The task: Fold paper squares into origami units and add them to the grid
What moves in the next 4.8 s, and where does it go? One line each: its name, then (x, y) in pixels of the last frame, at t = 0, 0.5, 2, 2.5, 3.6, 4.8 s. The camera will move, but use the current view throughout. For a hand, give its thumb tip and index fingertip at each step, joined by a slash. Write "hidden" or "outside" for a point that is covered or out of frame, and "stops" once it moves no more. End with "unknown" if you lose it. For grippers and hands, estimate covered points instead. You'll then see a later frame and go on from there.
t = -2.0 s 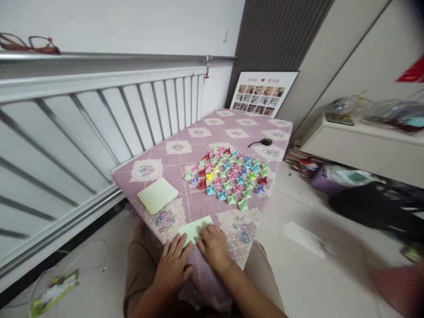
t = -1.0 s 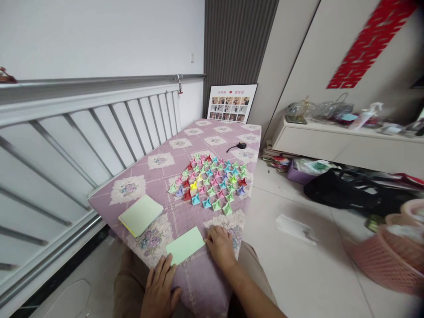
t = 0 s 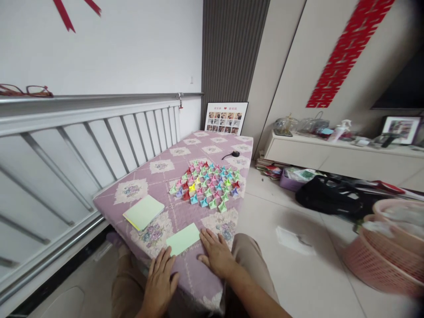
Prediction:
light green origami paper: (183, 239) (183, 239) (192, 241) (196, 252) (197, 247) (196, 246)
left hand: (171, 272)/(176, 258) (173, 275)/(177, 259) (195, 269)/(192, 268) (181, 273)/(187, 258) (191, 258)/(189, 266) (191, 255)/(188, 263)
right hand: (200, 258)/(199, 235) (202, 253)/(200, 236) (200, 255)/(193, 250) (207, 257)/(202, 257) (204, 251)/(209, 258) (203, 248)/(209, 254)

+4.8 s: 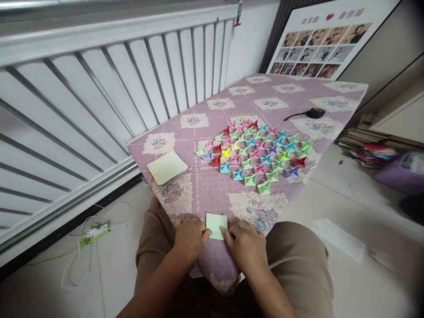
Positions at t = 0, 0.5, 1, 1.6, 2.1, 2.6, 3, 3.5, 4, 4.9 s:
left hand: (208, 229)/(203, 235) (207, 230)/(203, 236) (207, 230)/(202, 236) (207, 231)/(203, 236) (207, 231)/(203, 235) (210, 232)/(214, 224) (212, 235)/(221, 229) (211, 233)/(221, 230) (211, 235)/(220, 229) (198, 246)/(207, 239)
right hand: (224, 228)/(231, 238) (224, 229)/(231, 238) (224, 229)/(231, 238) (224, 228)/(230, 238) (224, 228)/(231, 238) (224, 229)/(231, 238) (230, 229)/(230, 230) (216, 247)/(213, 236) (221, 248)/(217, 237) (230, 249)/(224, 241)

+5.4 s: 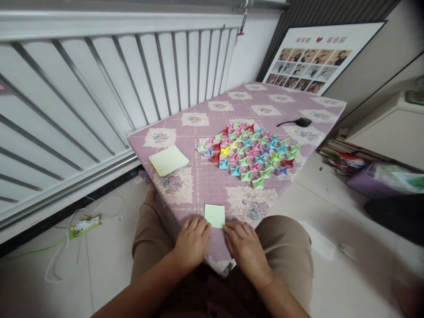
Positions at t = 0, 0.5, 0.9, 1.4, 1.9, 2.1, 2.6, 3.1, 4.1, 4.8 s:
light green origami paper: (215, 216) (214, 216) (214, 215) (214, 215) (215, 217) (217, 221) (207, 228) (212, 221) (210, 216) (211, 216)
left hand: (209, 236)/(212, 225) (209, 236)/(213, 226) (205, 237)/(212, 228) (204, 238)/(211, 230) (203, 228)/(208, 223) (203, 229)/(208, 230) (197, 230)/(203, 231) (191, 228)/(200, 228) (192, 219)/(191, 221) (193, 217)/(189, 219)
right hand: (226, 233)/(222, 227) (228, 229)/(226, 223) (221, 219)/(224, 212) (220, 225)/(222, 226) (220, 227)/(219, 227) (221, 233)/(222, 224) (221, 236)/(213, 228) (216, 234)/(210, 229) (210, 225)/(213, 232) (210, 224)/(215, 232)

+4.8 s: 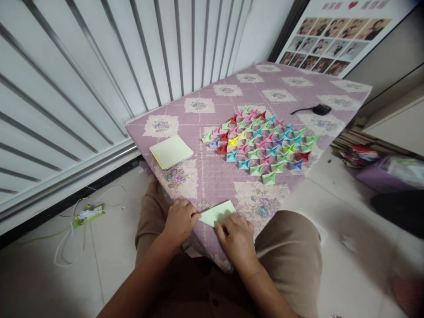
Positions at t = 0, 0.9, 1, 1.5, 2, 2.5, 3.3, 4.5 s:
left hand: (199, 214)/(194, 216) (199, 213)/(194, 212) (199, 212)/(194, 211) (200, 213)/(194, 210) (204, 219)/(210, 218) (204, 222)/(210, 223) (189, 224)/(197, 218) (203, 223)/(203, 218)
right hand: (218, 222)/(223, 230) (218, 221)/(223, 229) (218, 221)/(223, 229) (218, 220)/(223, 229) (218, 221)/(222, 224) (213, 233)/(208, 227) (220, 237)/(214, 228) (215, 226)/(218, 226)

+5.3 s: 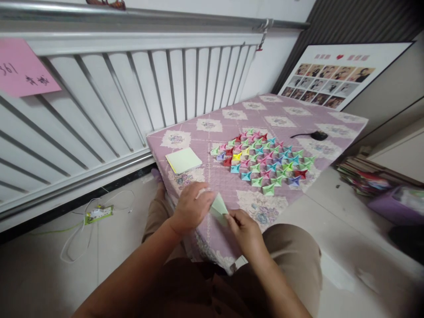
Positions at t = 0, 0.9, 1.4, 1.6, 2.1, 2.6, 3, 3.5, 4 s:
left hand: (208, 201)/(213, 197) (216, 221)/(218, 219) (215, 218)/(217, 215) (210, 213)/(212, 209) (209, 206)/(207, 208) stops
right hand: (227, 214)/(225, 219) (229, 215)/(229, 203) (224, 222)/(222, 219) (223, 219)/(224, 222) (222, 214)/(226, 221) (223, 213)/(227, 221) (222, 214)/(227, 221) (222, 213)/(226, 216) (220, 216)/(216, 213)

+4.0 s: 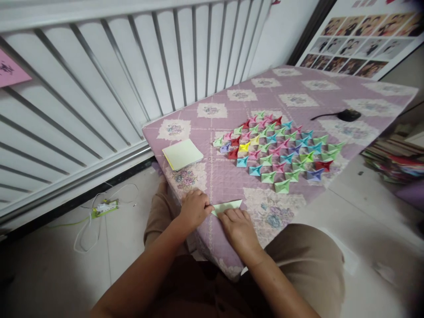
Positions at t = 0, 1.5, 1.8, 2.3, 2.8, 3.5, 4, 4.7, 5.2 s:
light green origami paper: (226, 208) (227, 212) (224, 212) (223, 215) (226, 223) (218, 227) (209, 230) (207, 240) (206, 238)
left hand: (212, 208)/(207, 207) (206, 223)/(215, 214) (205, 223)/(215, 214) (202, 221)/(215, 215) (201, 222)/(212, 213) (220, 233)/(224, 231) (212, 232)/(215, 231) (220, 251)/(217, 232) (217, 251)/(217, 231)
right hand: (223, 220)/(219, 216) (241, 234)/(238, 225) (233, 213)/(240, 201) (228, 209)/(231, 191) (226, 219)/(230, 215) (231, 230)/(233, 235) (225, 244)/(227, 245) (223, 253)/(226, 247) (222, 250)/(225, 246)

